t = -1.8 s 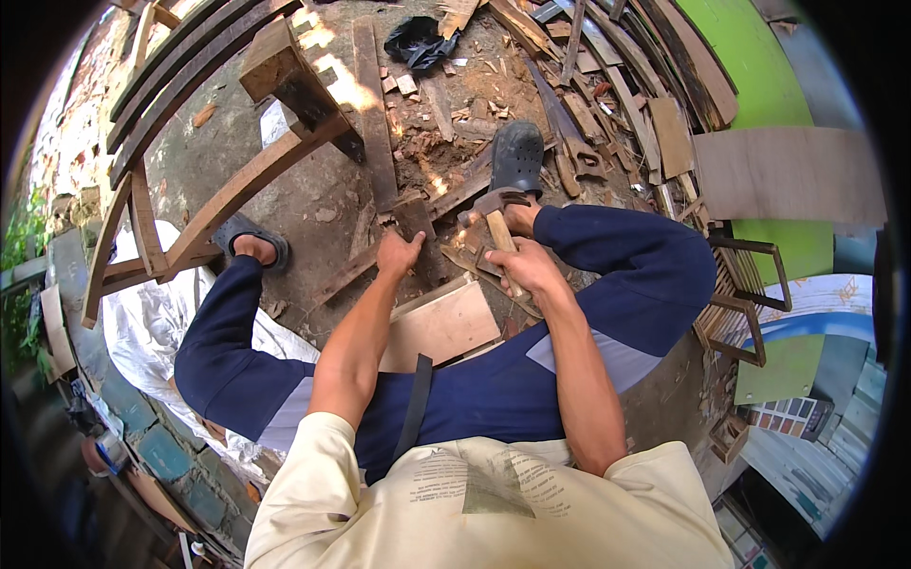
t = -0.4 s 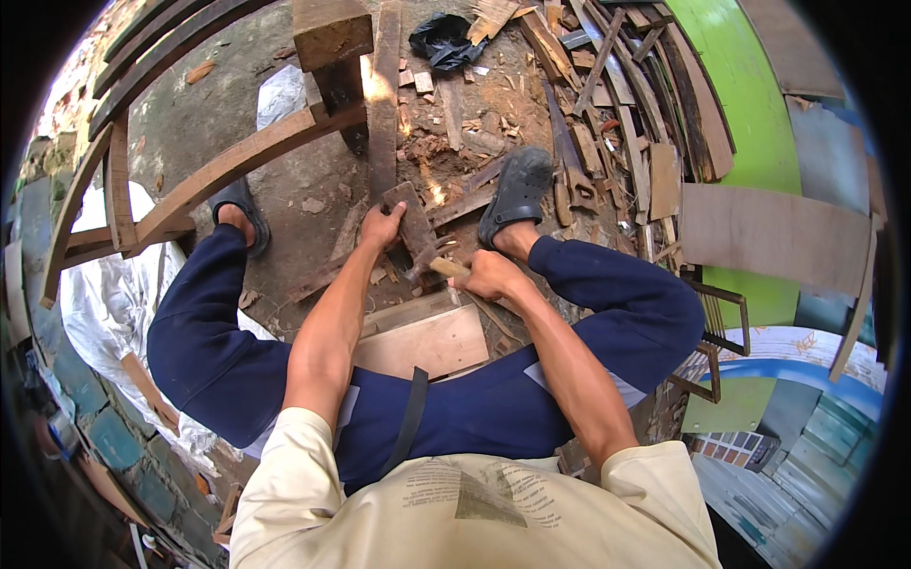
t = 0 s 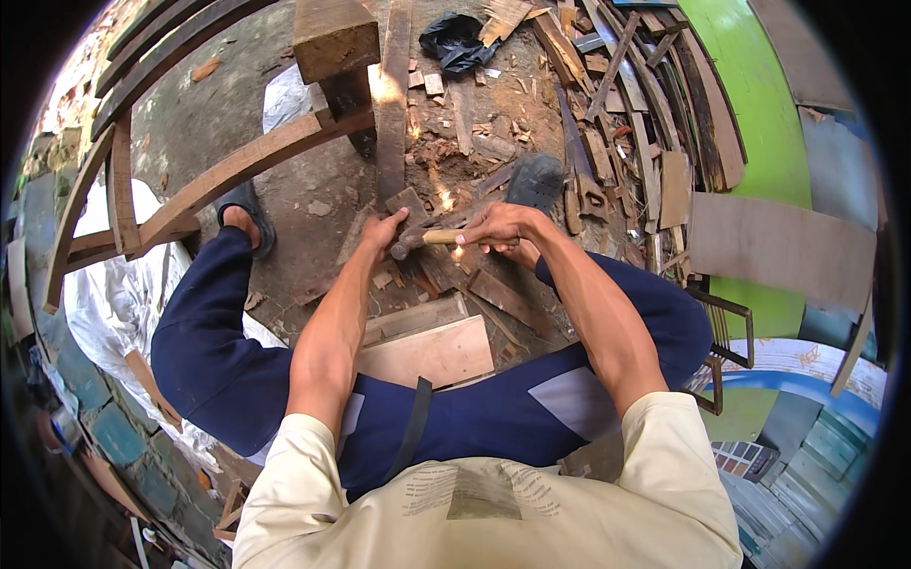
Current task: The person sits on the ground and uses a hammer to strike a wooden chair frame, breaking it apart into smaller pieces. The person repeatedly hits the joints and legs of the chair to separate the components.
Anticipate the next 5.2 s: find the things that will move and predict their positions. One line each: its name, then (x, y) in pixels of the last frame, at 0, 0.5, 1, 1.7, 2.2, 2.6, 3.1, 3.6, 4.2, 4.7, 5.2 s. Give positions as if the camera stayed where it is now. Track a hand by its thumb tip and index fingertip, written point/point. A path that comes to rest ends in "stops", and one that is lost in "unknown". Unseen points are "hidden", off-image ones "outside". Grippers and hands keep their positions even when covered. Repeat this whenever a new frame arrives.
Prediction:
left hand: (407, 208)/(401, 219) (415, 204)/(396, 213) (412, 203)/(395, 215) (410, 206)/(395, 214) (395, 197)/(398, 209) (397, 209)/(399, 223) (402, 207)/(399, 224) (413, 206)/(405, 218) (408, 219)/(408, 232) (412, 199)/(393, 215) (389, 206)/(372, 201)
right hand: (458, 242)/(467, 244) (476, 234)/(484, 238) (479, 224)/(483, 230) (472, 231)/(483, 228) (447, 227)/(472, 226) (464, 222)/(489, 227) (465, 222)/(490, 230) (470, 223)/(505, 224) (472, 226)/(500, 222) (457, 228)/(495, 221) (450, 234)/(476, 219)

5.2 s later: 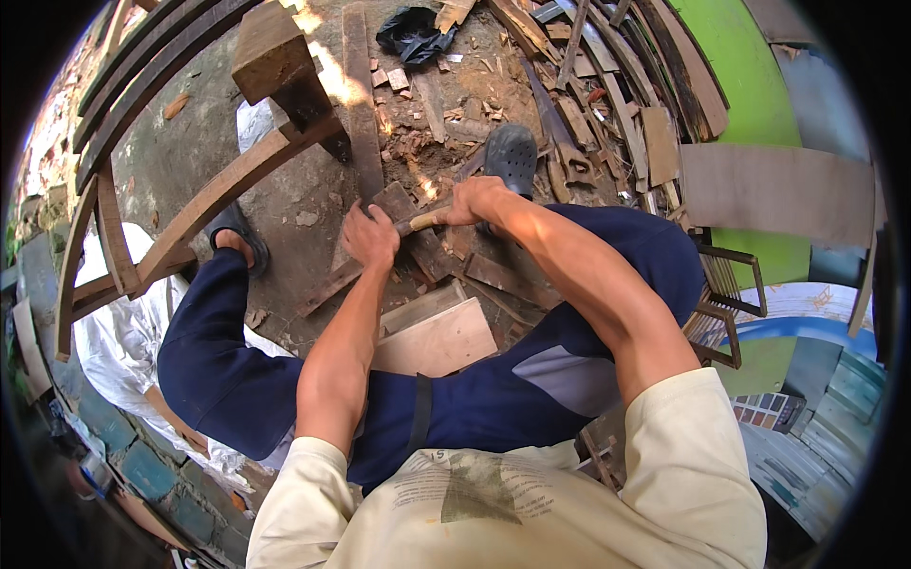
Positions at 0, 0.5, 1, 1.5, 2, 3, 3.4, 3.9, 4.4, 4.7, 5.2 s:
claw hammer with wooden handle: (421, 222) (422, 218) (426, 216) (426, 230) (420, 231) (417, 232) (415, 237) (415, 232) (432, 223) (428, 220) (430, 203)
left hand: (373, 206)/(358, 203) (421, 238)/(417, 202) (428, 230)/(415, 209) (415, 246)/(404, 238) (415, 246)/(392, 218) (410, 243)/(387, 216) (408, 246)/(383, 218) (410, 240)/(386, 213) (431, 233)/(420, 222) (434, 231)/(420, 221) (436, 217)/(427, 203)
right hand: (436, 223)/(462, 205) (431, 218)/(454, 198) (433, 211)/(464, 208) (433, 223)/(473, 225) (426, 224)/(466, 223) (421, 226)/(459, 225) (423, 232)/(457, 234) (419, 228)/(451, 233) (486, 263)/(491, 262) (505, 290)/(511, 277) (481, 280)/(498, 248)

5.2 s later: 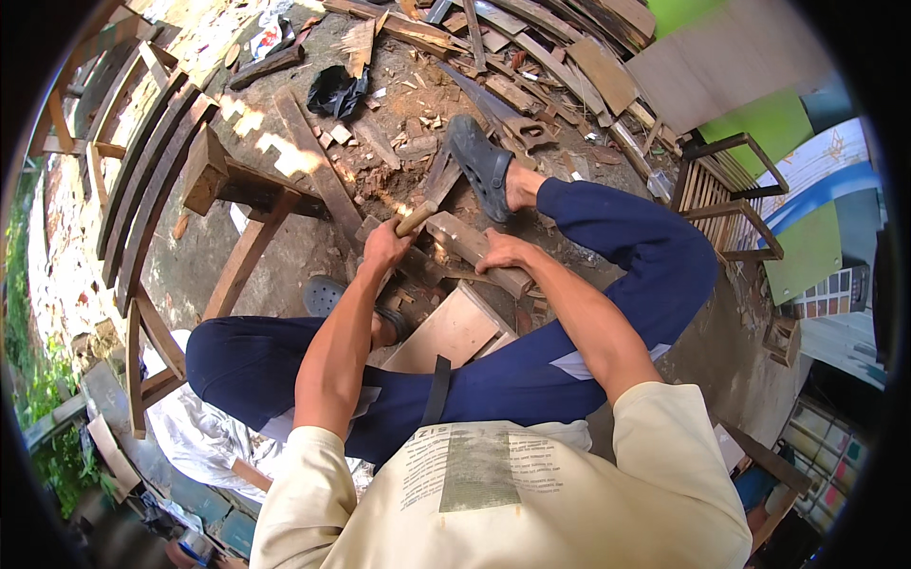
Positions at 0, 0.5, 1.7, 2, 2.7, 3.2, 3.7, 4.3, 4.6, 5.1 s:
claw hammer with wooden handle: (406, 225) (402, 228) (401, 240) (398, 235) (389, 242) (386, 245) stops
short flat brown wooden plank: (478, 253) (480, 252) (474, 210) (524, 178) (524, 186) (428, 231) (482, 201) (427, 244) (403, 240) (471, 203)
left hand: (414, 235)/(404, 227) (408, 238)/(401, 230) (409, 253)/(407, 246) (406, 249)/(407, 239) (398, 251)/(398, 245) (399, 252)/(400, 244) (397, 257)/(397, 247) (399, 256)/(399, 245) (397, 251)/(399, 237) (398, 253)/(394, 248)
right hand: (479, 273)/(489, 238) (476, 268)/(484, 257) (490, 259)/(501, 228) (490, 227)/(515, 211) (496, 227)/(522, 214) (457, 272)/(491, 235) (474, 255)/(491, 231) (440, 291)/(465, 246) (436, 283)/(460, 234) (457, 253)/(489, 225)

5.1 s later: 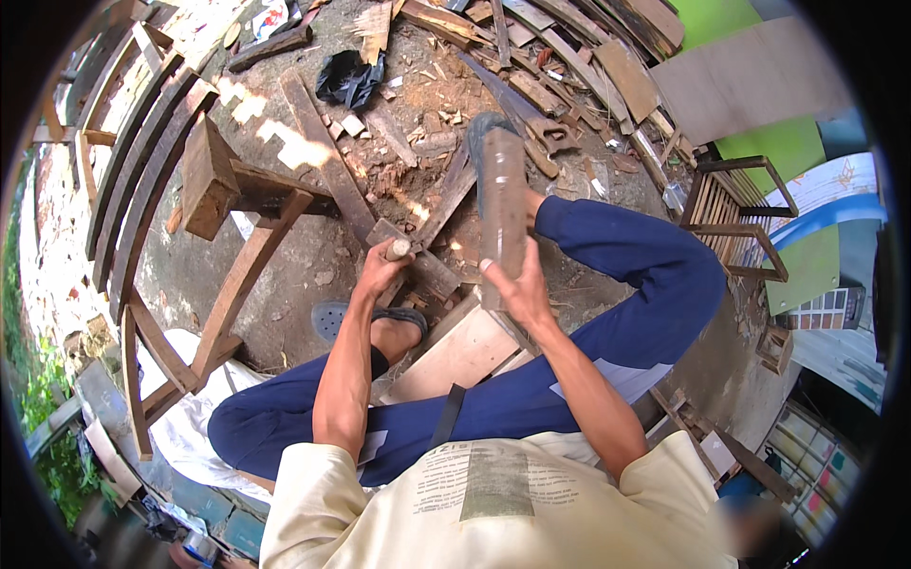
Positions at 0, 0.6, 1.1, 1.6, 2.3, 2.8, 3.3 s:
claw hammer with wooden handle: (396, 252) (386, 251) (371, 252) (379, 253) (368, 264) (371, 260) (351, 271)
short flat brown wooden plank: (503, 213) (536, 226) (452, 270) (460, 253) (423, 261) (508, 222) (395, 278)
left hand: (415, 256)/(411, 250) (404, 241)/(383, 256) (392, 246)/(372, 262) (392, 248)/(380, 255) (389, 257)/(387, 253) (392, 256)/(391, 253) (380, 264)/(386, 258)
right hand: (487, 267)/(517, 236) (534, 246)/(513, 239) (461, 306)/(457, 277) (465, 294)/(461, 265) (436, 311)/(429, 275) (473, 276)/(478, 246) (405, 331)/(408, 295)

